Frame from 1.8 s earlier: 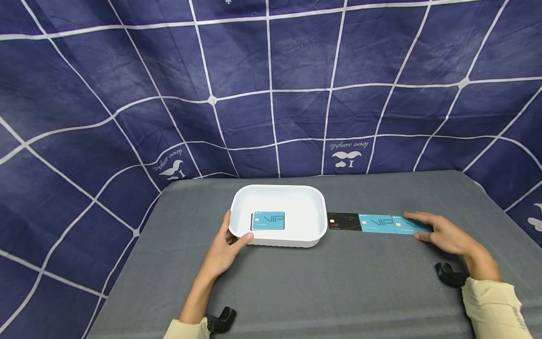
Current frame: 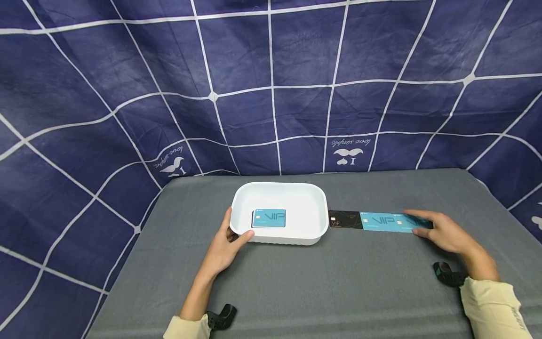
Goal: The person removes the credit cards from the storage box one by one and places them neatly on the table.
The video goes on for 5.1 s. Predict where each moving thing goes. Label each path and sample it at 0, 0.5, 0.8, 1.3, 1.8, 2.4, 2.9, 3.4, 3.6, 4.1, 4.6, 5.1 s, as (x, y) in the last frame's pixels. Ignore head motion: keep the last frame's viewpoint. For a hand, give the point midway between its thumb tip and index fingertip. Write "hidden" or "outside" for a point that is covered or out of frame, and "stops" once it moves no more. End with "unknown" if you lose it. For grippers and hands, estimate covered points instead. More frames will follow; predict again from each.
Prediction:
right hand: (409, 223) (391, 205) (345, 219) (281, 230) (262, 210) (261, 218) (263, 219) (263, 218) (263, 217) (262, 215) stops

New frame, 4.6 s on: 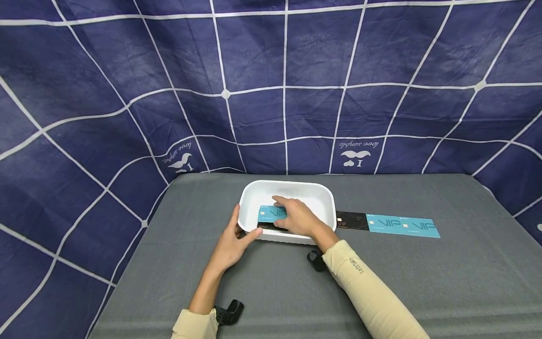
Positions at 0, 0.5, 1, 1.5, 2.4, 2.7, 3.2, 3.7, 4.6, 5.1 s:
light blue VIP card: (274, 215) (273, 213) (276, 209) (295, 218) (364, 223) (371, 224) (356, 237) stops
right hand: (269, 211) (270, 211) (274, 209) (292, 220) (361, 225) (366, 226) (354, 238) stops

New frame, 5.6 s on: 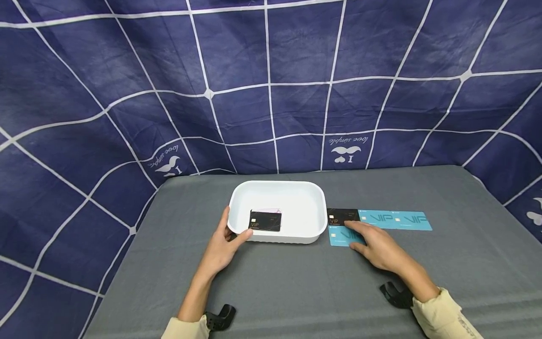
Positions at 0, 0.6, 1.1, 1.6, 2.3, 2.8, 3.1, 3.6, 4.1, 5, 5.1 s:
right hand: (346, 236) (345, 237) (346, 237) (342, 231) (316, 232) (276, 216) (263, 209) (262, 215) (262, 221) (267, 217) (266, 216)

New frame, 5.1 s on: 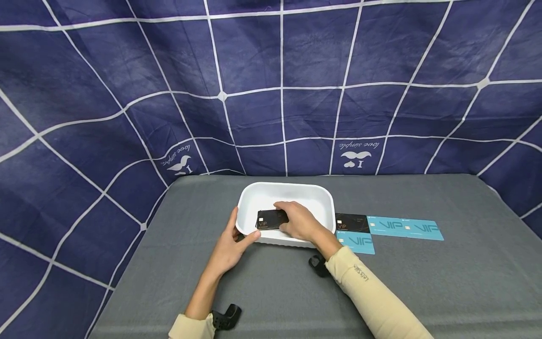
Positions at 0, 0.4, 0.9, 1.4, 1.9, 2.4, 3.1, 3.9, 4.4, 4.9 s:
black VIP card: (272, 219) (269, 214) (270, 209) (269, 210) (279, 211) (315, 217) (369, 230) (400, 243) (395, 246) (396, 247)
right hand: (275, 218) (272, 214) (272, 210) (273, 210) (281, 211) (319, 218) (374, 233) (406, 245) (400, 247) (400, 248)

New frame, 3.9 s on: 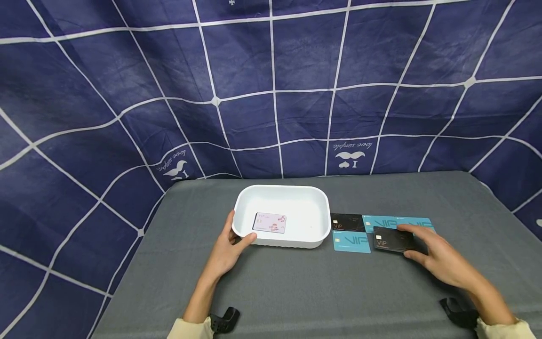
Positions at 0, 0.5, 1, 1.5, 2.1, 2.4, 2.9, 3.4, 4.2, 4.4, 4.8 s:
right hand: (400, 243) (395, 244) (394, 246) (393, 244) (394, 244) (394, 242) (389, 236) (353, 246) (293, 238) (279, 229) (265, 220)

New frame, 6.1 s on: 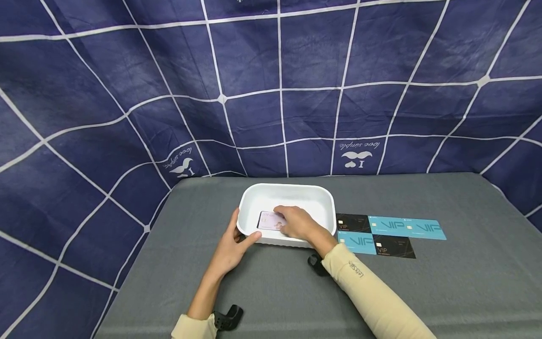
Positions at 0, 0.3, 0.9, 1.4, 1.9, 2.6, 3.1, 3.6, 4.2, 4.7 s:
pink floral card: (273, 220) (273, 221) (272, 220) (273, 212) (272, 209) (282, 213) (320, 213) (362, 222) (406, 240) (434, 248)
right hand: (274, 222) (274, 221) (273, 219) (272, 213) (271, 211) (283, 213) (321, 213) (366, 221) (411, 242) (439, 253)

